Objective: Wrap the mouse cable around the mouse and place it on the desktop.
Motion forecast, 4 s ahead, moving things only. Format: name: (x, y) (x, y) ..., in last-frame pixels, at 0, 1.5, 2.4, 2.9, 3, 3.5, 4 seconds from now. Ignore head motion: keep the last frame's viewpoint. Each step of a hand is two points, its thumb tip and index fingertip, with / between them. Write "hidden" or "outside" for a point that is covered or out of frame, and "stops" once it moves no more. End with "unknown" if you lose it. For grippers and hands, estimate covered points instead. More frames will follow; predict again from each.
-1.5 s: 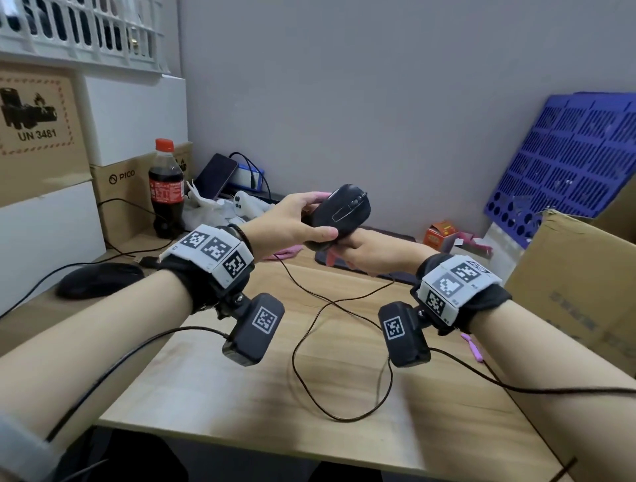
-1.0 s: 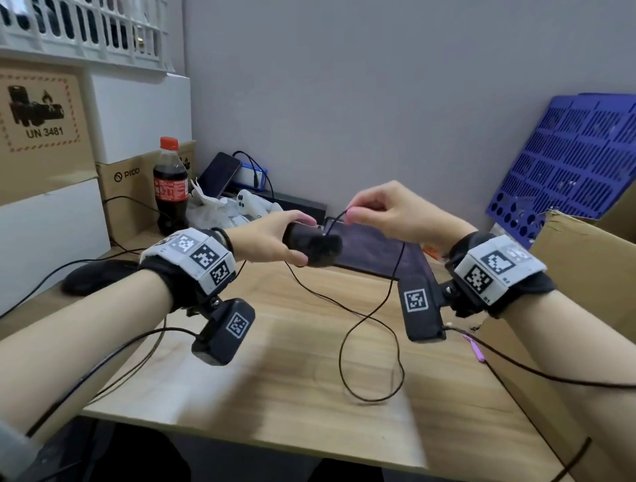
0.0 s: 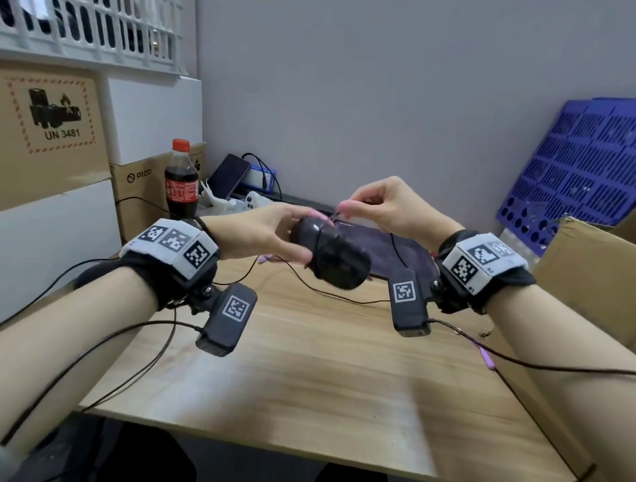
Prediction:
black wired mouse: (332, 254) (301, 250) (314, 248) (303, 176) (298, 200) (332, 157) (333, 269)
left hand: (316, 263)/(336, 233) (292, 261)/(307, 235) (293, 253)/(318, 228) (301, 193)/(294, 160) (295, 219)/(301, 186) (315, 175)/(320, 159) (311, 270)/(324, 245)
right hand: (339, 205)/(344, 220) (338, 214)/(341, 233) (329, 200)/(344, 221) (315, 216)/(314, 234) (319, 207)/(318, 225) (338, 180)/(336, 206) (344, 220)/(347, 229)

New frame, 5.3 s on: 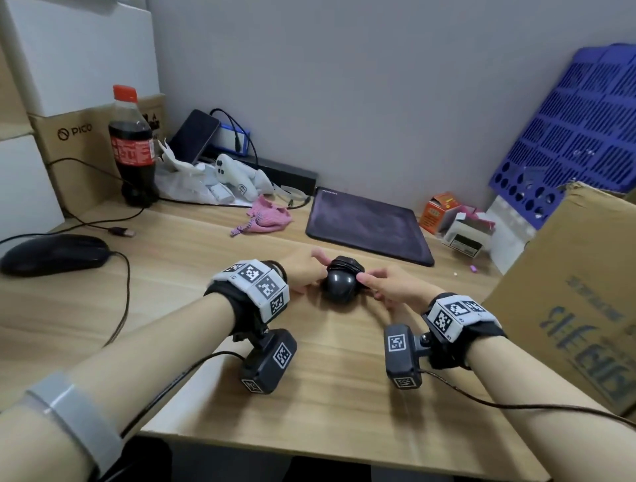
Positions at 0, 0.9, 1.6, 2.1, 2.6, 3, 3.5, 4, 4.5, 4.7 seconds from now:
black wired mouse: (56, 255) (68, 257) (114, 237) (256, 182) (313, 197) (301, 199) (298, 208) (270, 230) (279, 134) (266, 110)
left hand: (324, 272)/(332, 264) (63, 240)/(83, 216) (108, 269)/(92, 224) (250, 201)/(255, 178) (321, 219)/(318, 192) (303, 223)/(303, 192) (304, 206)/(309, 201) (275, 239)/(284, 217) (262, 127)/(275, 112) (268, 99)/(255, 81)
right hand: (357, 275)/(355, 284) (188, 198)/(184, 243) (172, 248)/(164, 241) (299, 182)/(290, 164) (338, 206)/(333, 160) (310, 219)/(300, 228) (289, 232)/(280, 240) (304, 226)/(304, 240) (301, 168)/(287, 194) (284, 166)/(266, 186)

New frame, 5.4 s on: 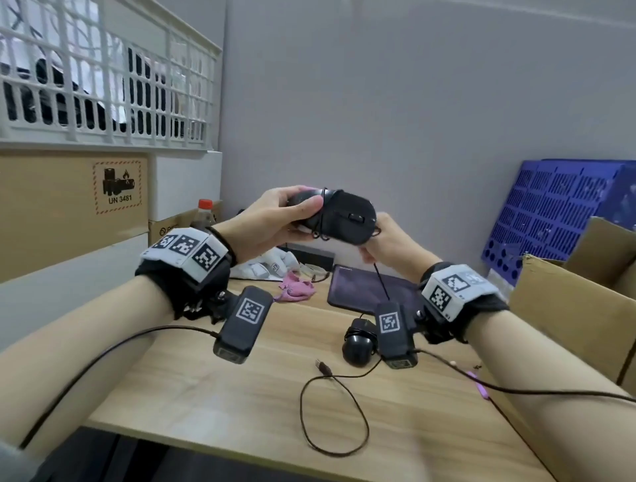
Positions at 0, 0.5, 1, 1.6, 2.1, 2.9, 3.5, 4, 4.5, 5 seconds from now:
black wired mouse: (335, 215) (318, 262) (327, 238) (312, 270) (329, 245) (303, 283) (316, 224) (303, 258) (313, 252) (309, 287)
left hand: (324, 203)/(329, 202) (323, 261)/(322, 246) (321, 228)/(325, 227) (319, 272)/(321, 255) (319, 235)/(326, 218) (304, 279)/(313, 263) (301, 216)/(287, 209) (306, 255)/(291, 223) (296, 240)/(299, 232) (316, 282)/(317, 273)
right hand: (355, 233)/(349, 240) (323, 251)/(324, 266) (333, 259)/(331, 271) (320, 278)/(322, 289) (336, 261)/(334, 262) (317, 258)/(317, 270) (316, 240)/(314, 252) (320, 270)/(321, 281) (321, 267)/(319, 280) (308, 293)/(308, 300)

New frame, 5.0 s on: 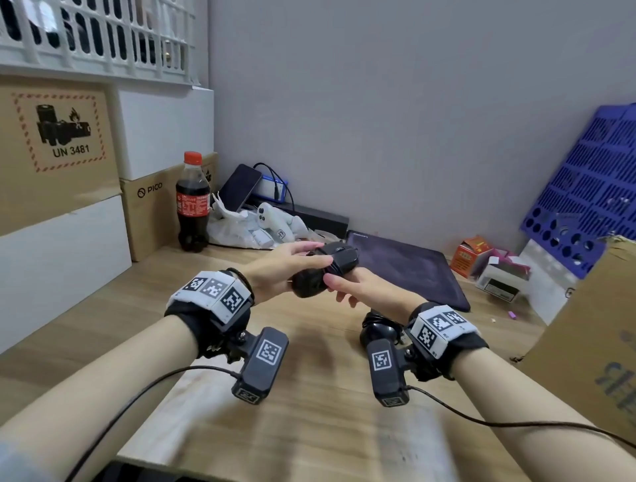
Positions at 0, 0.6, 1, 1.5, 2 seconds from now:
black wired mouse: (380, 329) (381, 331) (375, 326) (367, 314) (373, 324)
black wired mouse: (324, 269) (317, 304) (313, 312) (315, 316) (322, 299)
left hand: (332, 264)/(333, 251) (343, 293)/(326, 298) (337, 303)/(337, 286) (323, 319)/(325, 295) (324, 286)/(324, 291)
right hand: (322, 277)/(322, 284) (363, 308)/(368, 291) (354, 312)/(354, 300) (361, 314)/(350, 294) (379, 302)/(362, 296)

